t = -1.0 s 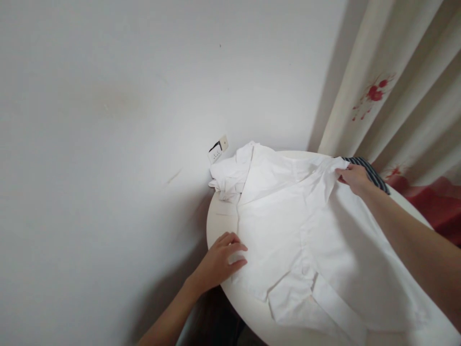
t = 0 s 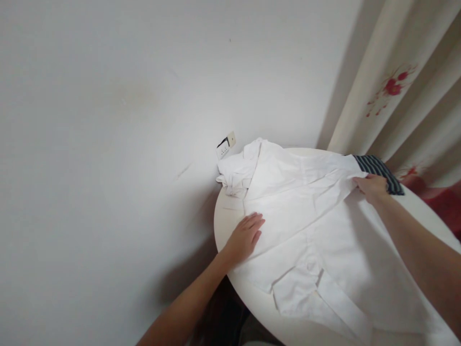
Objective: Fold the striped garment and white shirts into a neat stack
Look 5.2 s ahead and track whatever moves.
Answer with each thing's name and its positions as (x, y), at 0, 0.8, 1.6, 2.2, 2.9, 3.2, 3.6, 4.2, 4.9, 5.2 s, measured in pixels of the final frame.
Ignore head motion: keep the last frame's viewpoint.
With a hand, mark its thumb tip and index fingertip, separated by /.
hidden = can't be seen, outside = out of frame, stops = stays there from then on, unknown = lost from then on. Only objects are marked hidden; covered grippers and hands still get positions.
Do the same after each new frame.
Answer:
white collared shirt: (313, 229) (310, 234) (309, 233) (304, 232) (305, 231) (306, 228) (304, 224) (309, 220) stops
left hand: (258, 232)/(266, 222) (256, 233)/(256, 214) (270, 226)/(277, 212) (247, 215)/(247, 202) (263, 228)/(269, 214) (262, 227)/(267, 213) (261, 226)/(263, 213) (341, 235)/(352, 231) (343, 239)/(358, 229) (331, 213)/(337, 203)
right hand: (353, 180)/(354, 178) (392, 179)/(387, 172) (310, 193)/(307, 182) (325, 189)/(331, 178) (286, 216)/(285, 198) (339, 209)/(338, 194) outside/(453, 248) unknown

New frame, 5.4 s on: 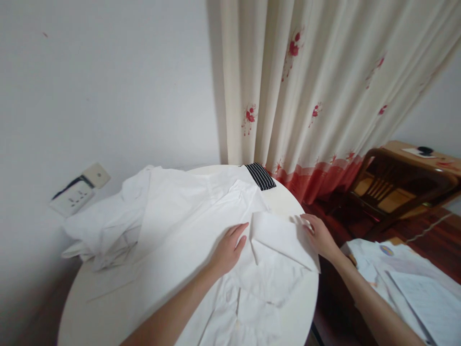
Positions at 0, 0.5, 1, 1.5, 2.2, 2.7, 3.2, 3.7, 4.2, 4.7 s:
white collared shirt: (216, 254) (217, 254) (220, 253) (220, 249) (220, 249) (221, 250) (222, 249) (222, 250) (221, 245) (221, 242)
left hand: (244, 236)/(249, 224) (245, 237)/(250, 227) (221, 217)/(226, 215) (207, 273)/(208, 259) (162, 192)/(158, 197) (166, 207)/(163, 201) (159, 198)/(161, 190) (213, 219)/(221, 213) (266, 206)/(267, 206) (271, 208)/(268, 211)
right hand: (303, 224)/(299, 218) (313, 237)/(319, 243) (265, 224)/(256, 223) (283, 219)/(276, 216) (267, 211)/(268, 214) (267, 211)/(269, 216) (270, 211)/(270, 215) (282, 204)/(278, 205) (299, 269)/(296, 261) (304, 267)/(299, 272)

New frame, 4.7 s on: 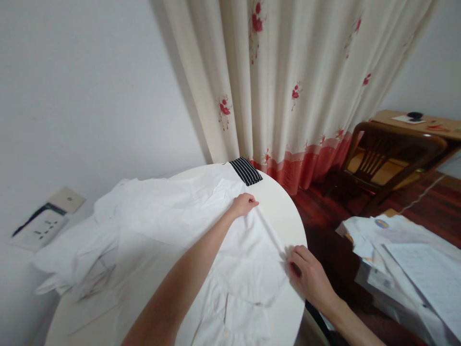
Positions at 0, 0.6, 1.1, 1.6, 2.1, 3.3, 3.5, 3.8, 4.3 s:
left hand: (258, 204)/(256, 208) (171, 205)/(170, 198) (136, 215)/(130, 218) (157, 215)/(153, 205) (227, 232)/(229, 217) (227, 233)/(229, 218) unknown
right hand: (292, 263)/(288, 268) (292, 271)/(282, 259) (291, 270)/(283, 260) (270, 221)/(259, 213) (259, 223)/(256, 208) (284, 269)/(269, 249) (291, 240)/(280, 227) (268, 212)/(263, 203) (246, 228)/(243, 214)

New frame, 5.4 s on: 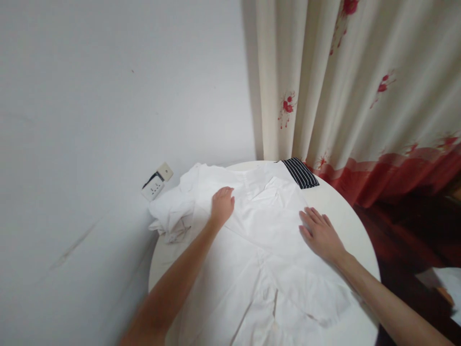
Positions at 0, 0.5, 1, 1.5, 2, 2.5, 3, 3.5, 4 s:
left hand: (232, 198)/(233, 189) (247, 209)/(246, 198) (257, 219)/(259, 207) stops
right hand: (304, 226)/(301, 213) (309, 210)/(308, 212) (296, 214)/(290, 205) (284, 225)/(279, 210) (318, 206)/(313, 194) (305, 248)/(295, 229) (310, 257)/(300, 236) (319, 266)/(307, 243) (292, 235)/(286, 216)

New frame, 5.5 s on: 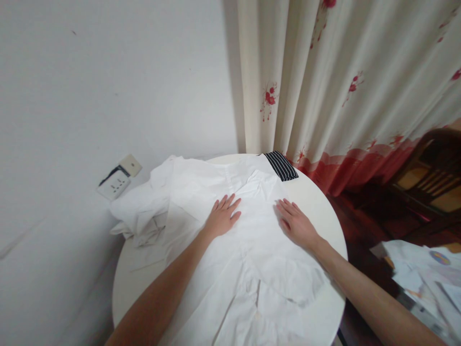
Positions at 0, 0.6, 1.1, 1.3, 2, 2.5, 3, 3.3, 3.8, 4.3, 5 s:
white collared shirt: (242, 237) (243, 236) (243, 236) (243, 239) (241, 249) (239, 241) (238, 232) stops
left hand: (238, 213)/(240, 200) (238, 213)/(240, 200) (238, 215)/(240, 202) (242, 246)/(247, 226) outside/(245, 325) (217, 341)/(229, 324) (217, 299)/(215, 294) (219, 300)/(214, 308) (220, 289)/(216, 296) (216, 292)/(214, 287) (185, 339)/(180, 345)
right hand: (283, 218)/(276, 205) (297, 243)/(283, 229) (304, 251)/(292, 233) (308, 248)/(296, 233) (296, 339)/(270, 310) (296, 310)/(281, 304) (279, 269)/(277, 265) (282, 281)/(282, 278) (279, 267)/(287, 281) (286, 282)/(287, 277) (315, 273)/(315, 272)

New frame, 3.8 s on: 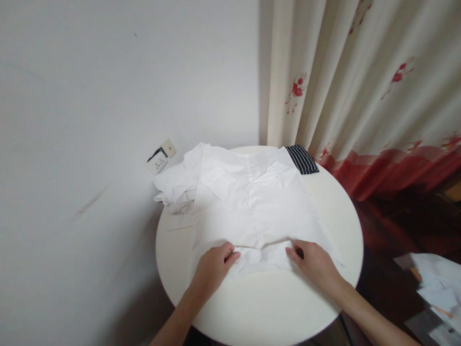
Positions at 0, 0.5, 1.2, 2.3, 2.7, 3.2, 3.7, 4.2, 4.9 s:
left hand: (236, 254)/(232, 259) (233, 256)/(231, 253) (207, 282)/(203, 288) (222, 283)/(230, 275) (262, 276)/(270, 252) (254, 276)/(260, 252) (217, 290)/(222, 266) (180, 293)/(210, 280) (183, 288)/(200, 275)
right hand: (289, 247)/(296, 260) (295, 259)/(296, 256) (325, 258)/(325, 258) (329, 252)/(328, 245) (265, 272)/(261, 243) (303, 262)/(304, 233) (323, 263)/(322, 238) (328, 273)/(306, 265) (339, 266)/(320, 261)

